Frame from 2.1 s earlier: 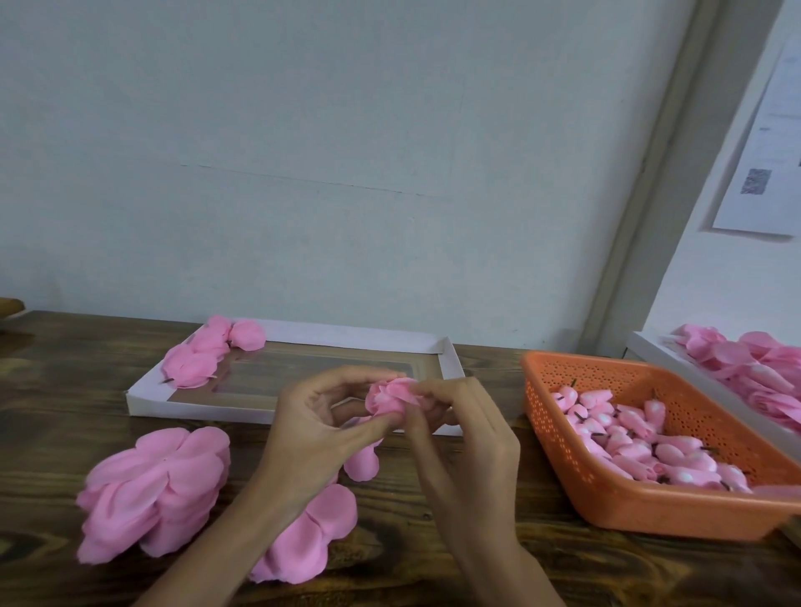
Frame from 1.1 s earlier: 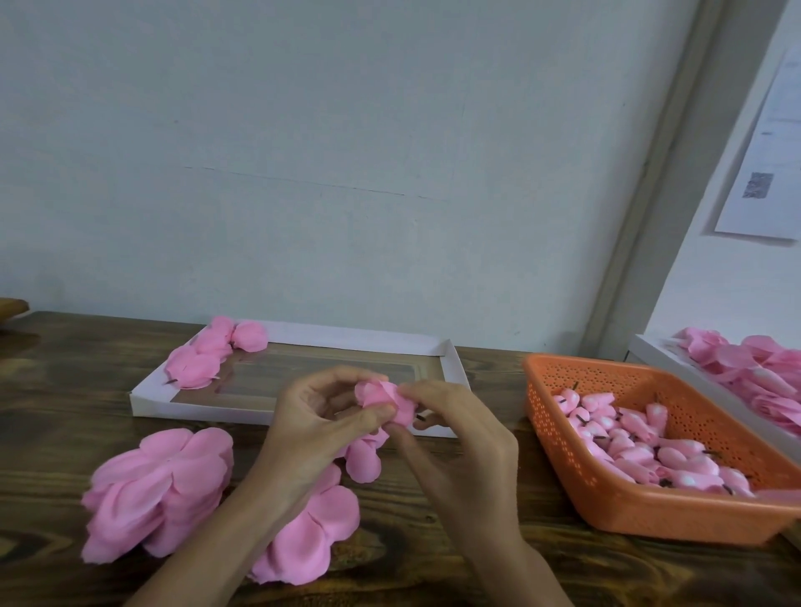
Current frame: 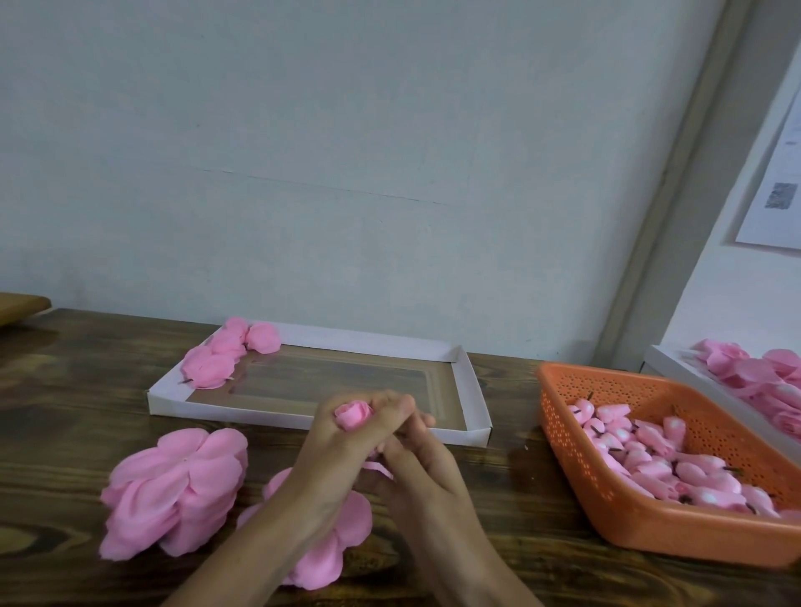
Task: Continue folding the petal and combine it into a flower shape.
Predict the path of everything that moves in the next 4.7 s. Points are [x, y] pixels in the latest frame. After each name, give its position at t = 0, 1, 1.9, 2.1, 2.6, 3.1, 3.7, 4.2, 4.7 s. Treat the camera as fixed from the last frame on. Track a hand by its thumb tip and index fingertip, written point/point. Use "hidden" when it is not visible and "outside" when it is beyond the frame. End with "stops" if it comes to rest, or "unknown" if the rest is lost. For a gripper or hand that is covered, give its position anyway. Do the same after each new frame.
pink foam rose: [352, 414] [355, 423] [343, 420] [350, 425] [335, 412] [347, 426] [339, 416] [350, 422] [360, 428]
pink five-lobed petal sheet: [376, 469] [387, 449] [401, 457] [415, 460] [394, 453] [403, 459] [403, 451] [387, 457] [389, 455]
left hand: [412, 396]/[417, 430] [379, 424]/[391, 393] [411, 438]/[398, 423] [415, 450]/[408, 433] [391, 418]/[378, 420] [398, 479]/[390, 424] [401, 442]/[374, 438] [357, 363]/[385, 384] [368, 364]/[401, 384]
right hand: [372, 426]/[350, 404] [375, 452]/[355, 419] [421, 421]/[422, 438] [421, 418]/[430, 434] [405, 435]/[406, 426] [413, 434]/[411, 432] [399, 433]/[397, 448] [396, 437]/[389, 464] [389, 433]/[379, 463]

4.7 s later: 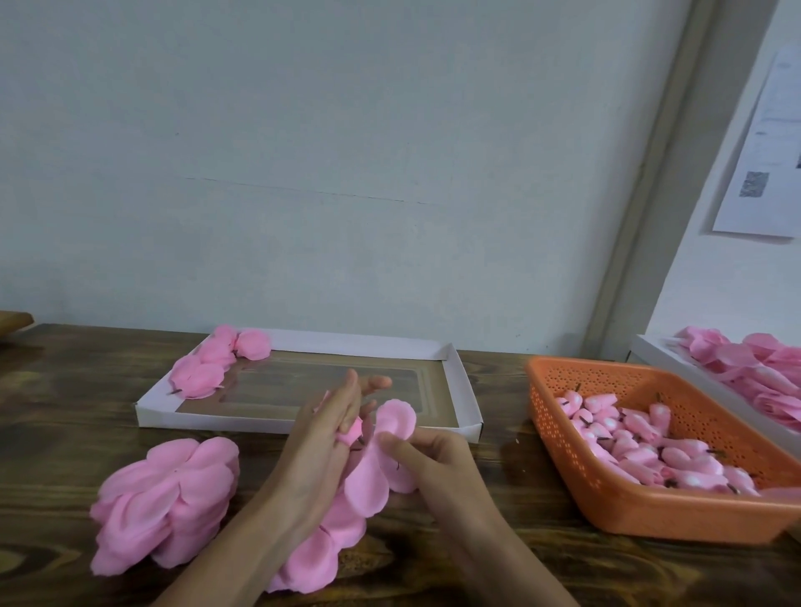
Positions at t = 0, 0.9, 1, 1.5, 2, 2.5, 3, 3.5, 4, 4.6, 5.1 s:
pink foam rose: [349, 431] [356, 431] [360, 432] [360, 422] [357, 427] [376, 431] [413, 406] [392, 400] [407, 419] [383, 393] [362, 384]
pink five-lobed petal sheet: [379, 456] [385, 459] [384, 461] [372, 452] [369, 452] [375, 455] [414, 424] [400, 421] [415, 440] [398, 430] [388, 429]
left hand: [355, 367]/[389, 385] [395, 399]/[420, 420] [396, 409]/[422, 427] [387, 397]/[386, 362] [389, 404]/[395, 384] [364, 409]/[382, 384] [416, 421]/[409, 382] [400, 412]/[401, 385] [419, 425]/[415, 400] [393, 407]/[382, 381] [370, 381]/[363, 378]
right hand: [378, 434]/[370, 464] [390, 420]/[385, 426] [391, 421]/[391, 426] [389, 416]/[371, 399] [358, 457]/[356, 414] [369, 447]/[378, 408] [399, 427]/[416, 393] [422, 399]/[414, 388] [427, 395]/[417, 390] [413, 403]/[420, 373] [407, 401]/[400, 404]

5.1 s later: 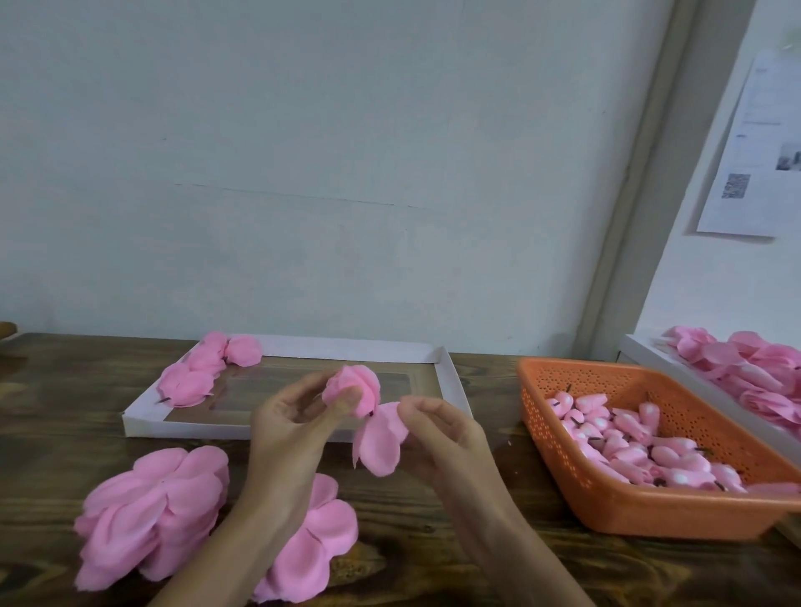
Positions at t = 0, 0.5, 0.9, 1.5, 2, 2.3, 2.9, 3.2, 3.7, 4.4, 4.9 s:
pink foam rose: [352, 389] [360, 395] [377, 410] [389, 428] [376, 409] [372, 409] [372, 396] [380, 411] [376, 418] [373, 412] [364, 398]
pink five-lobed petal sheet: [379, 434] [393, 424] [399, 435] [398, 453] [393, 445] [393, 446] [394, 433] [407, 430] [396, 449] [395, 446] [386, 432]
left hand: [359, 386]/[354, 383] [373, 399]/[353, 384] [386, 419]/[377, 391] [404, 434]/[397, 410] [386, 424]/[371, 398] [383, 422]/[368, 400] [379, 416]/[359, 394] [394, 427]/[372, 381] [395, 423]/[384, 400] [391, 426]/[371, 398] [375, 412]/[352, 389]
right hand: [398, 406]/[391, 409] [384, 429]/[382, 414] [409, 404]/[403, 398] [414, 403]/[402, 392] [398, 414]/[402, 388] [377, 436]/[387, 403] [389, 428]/[412, 394] [416, 410]/[422, 408] [399, 415]/[393, 411] [376, 435]/[390, 410] [392, 428]/[404, 411]

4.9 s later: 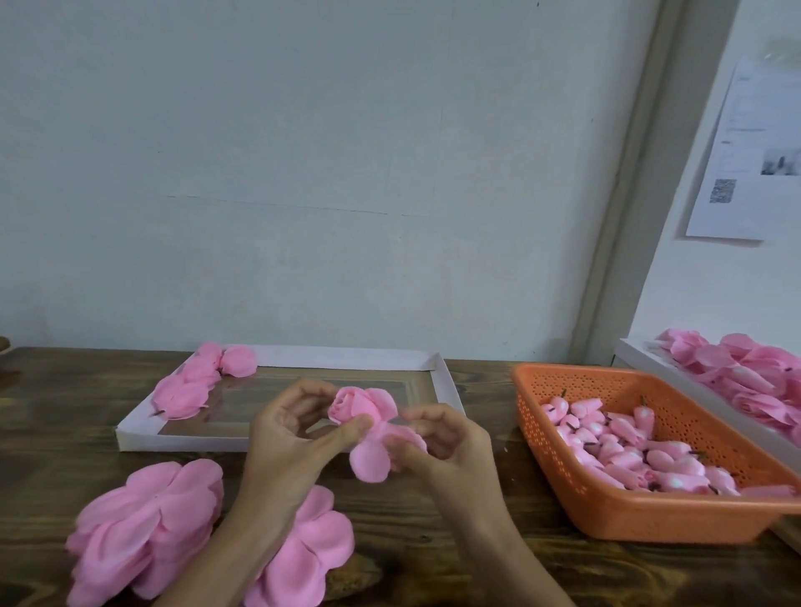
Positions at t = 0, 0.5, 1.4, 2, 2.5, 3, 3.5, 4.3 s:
pink foam rose: [358, 408] [374, 422] [367, 422] [367, 433] [416, 399] [421, 396] [415, 404] [382, 428]
pink five-lobed petal sheet: [380, 442] [393, 445] [393, 450] [385, 459] [401, 434] [402, 437] [398, 427] [360, 448]
left hand: [369, 422]/[346, 400] [385, 436]/[383, 405] [386, 445]/[381, 399] [384, 476]/[379, 390] [372, 466]/[377, 404] [406, 450]/[401, 406] [385, 424]/[379, 402] [400, 478]/[403, 408]
right hand: [387, 438]/[399, 420] [407, 412]/[407, 420] [373, 445]/[386, 416] [369, 449]/[384, 415] [416, 427]/[407, 401] [407, 419]/[400, 393] [413, 420]/[397, 397] [382, 458]/[373, 422]

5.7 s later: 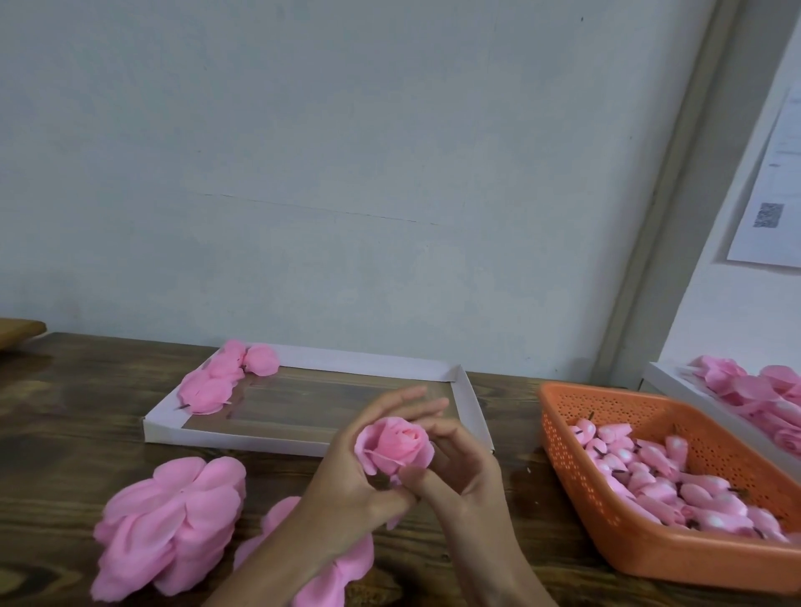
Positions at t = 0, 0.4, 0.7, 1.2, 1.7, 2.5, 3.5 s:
pink foam rose: [394, 447] [387, 448] [381, 446] [338, 426] [343, 432] [367, 440] [387, 444]
pink five-lobed petal sheet: [386, 469] [382, 471] [383, 472] [361, 483] [383, 462] hidden hidden
left hand: [421, 486]/[431, 393] [438, 484]/[421, 422] [400, 468]/[399, 443] [409, 435]/[372, 429] [405, 434]/[363, 439] [325, 384]/[396, 429] [389, 405]/[412, 444]
right hand: [397, 467]/[398, 435] [388, 470]/[395, 440] [389, 468]/[396, 432] [374, 472]/[390, 453] [399, 452]/[400, 458] [372, 484]/[383, 448] [380, 477]/[376, 469]

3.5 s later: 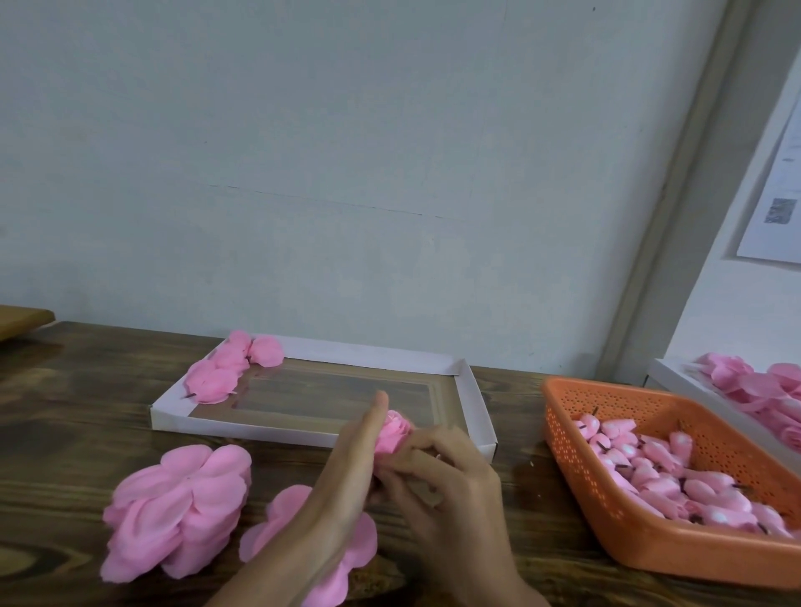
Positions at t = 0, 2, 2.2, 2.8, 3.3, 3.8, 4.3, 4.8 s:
pink foam rose: [392, 434] [345, 423] [352, 428] [378, 436] [364, 426] [396, 452] [401, 460] [359, 428]
left hand: [394, 395]/[416, 435] [405, 427]/[395, 410] [404, 432]/[406, 422] [431, 444]/[426, 450] [421, 447]/[404, 407] [433, 509]/[432, 441] [450, 490]/[445, 450] [419, 414]/[410, 417]
right hand: [384, 466]/[380, 459] [380, 477]/[398, 420] [365, 466]/[369, 412] [388, 446]/[368, 435] [423, 429]/[406, 412] [399, 463]/[403, 452] [400, 464]/[412, 462] [414, 428]/[419, 435]

